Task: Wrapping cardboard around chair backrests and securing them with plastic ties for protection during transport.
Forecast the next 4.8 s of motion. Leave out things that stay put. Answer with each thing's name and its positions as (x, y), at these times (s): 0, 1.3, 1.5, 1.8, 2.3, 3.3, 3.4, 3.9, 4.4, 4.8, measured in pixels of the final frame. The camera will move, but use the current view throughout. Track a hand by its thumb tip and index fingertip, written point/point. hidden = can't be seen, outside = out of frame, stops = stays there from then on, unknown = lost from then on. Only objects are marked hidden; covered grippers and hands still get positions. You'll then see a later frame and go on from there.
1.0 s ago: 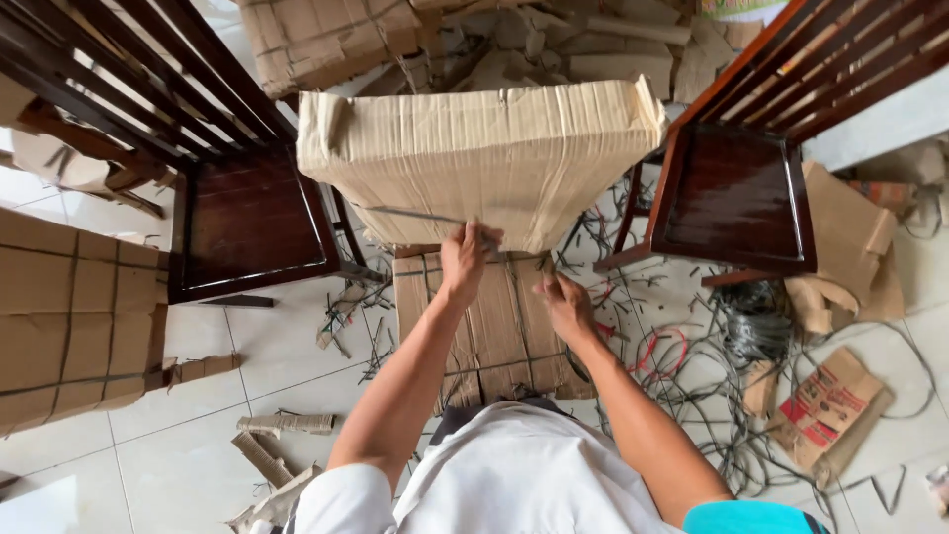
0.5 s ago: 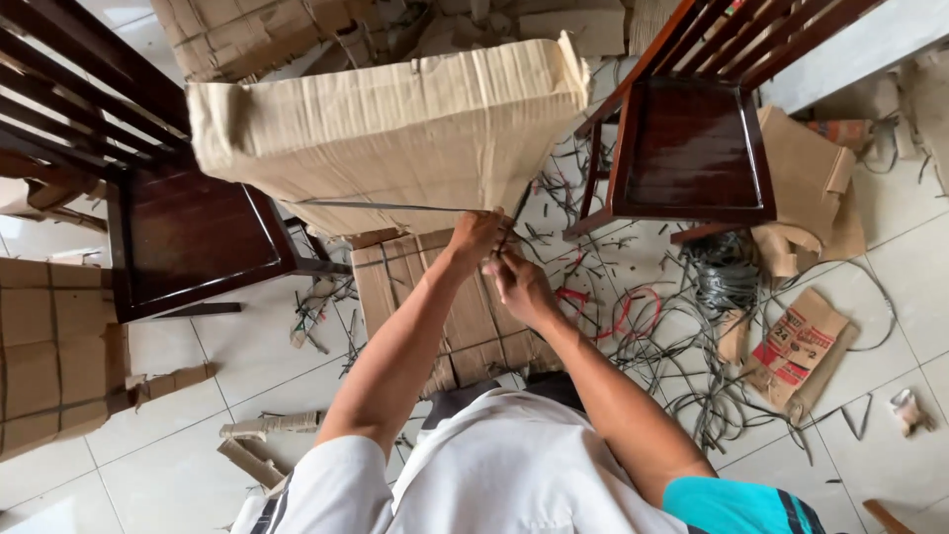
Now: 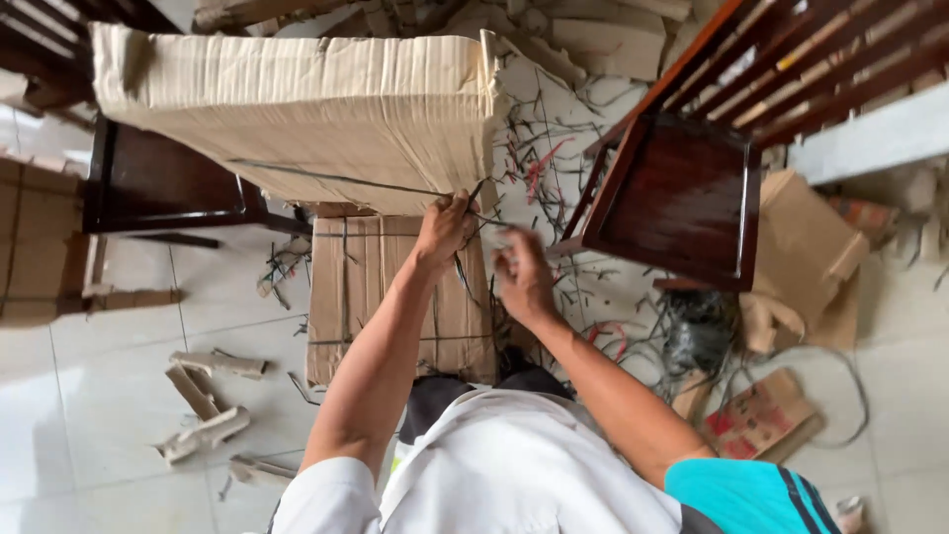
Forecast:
black plastic tie string: (415, 191) (439, 152) (441, 144) (451, 142) (445, 140) (447, 139) (449, 137) (453, 139) (446, 150) (447, 152)
left hand: (461, 191)/(479, 209) (500, 133)/(516, 155) (496, 114)/(519, 125) (493, 118)/(519, 120) (497, 115)/(519, 136) (506, 120)/(530, 138) (502, 117)/(530, 135) (505, 116)/(534, 136) (519, 154)/(512, 173) (518, 157)/(515, 169)
right hand: (491, 253)/(496, 241) (518, 89)/(513, 91) (525, 102)/(528, 116) (519, 139)/(519, 158) (532, 80)/(531, 40) (466, 33)/outside (517, 12)/(511, 0) (494, 117)/(492, 118) (497, 126)/(497, 136) (499, 133)/(500, 147)

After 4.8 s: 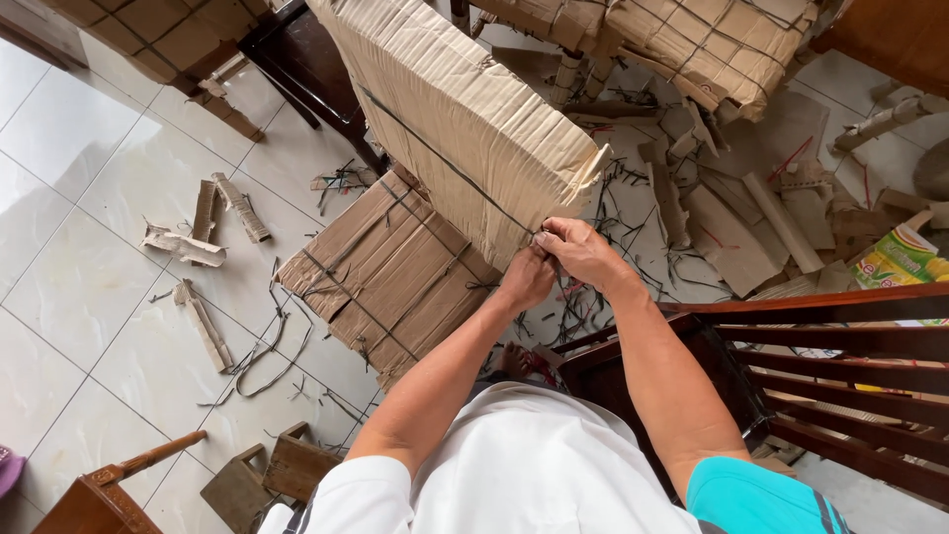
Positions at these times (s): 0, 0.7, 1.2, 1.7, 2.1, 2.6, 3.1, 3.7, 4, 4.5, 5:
black plastic tie string: (501, 212) (517, 227) (523, 233) (528, 233) (529, 227) (530, 229) (526, 223) (523, 223) (514, 216) stops
left hand: (556, 261)/(548, 268) (566, 282)/(568, 281) (614, 353)/(598, 355) (548, 262)/(562, 263) (564, 236)/(568, 240) (554, 233)/(558, 244) (539, 239)/(547, 248) (537, 233)/(544, 238) (544, 226)/(546, 237) (534, 225)/(537, 233) (528, 225)/(537, 236)
right hand: (542, 234)/(535, 245) (553, 239)/(541, 239) (554, 251)/(541, 264) (560, 252)/(546, 252) (555, 253)/(562, 232) (579, 258)/(576, 271) (612, 287)/(612, 297) (636, 303)/(636, 313) (639, 310)/(639, 321) (634, 319)/(635, 329) (592, 285)/(593, 267)

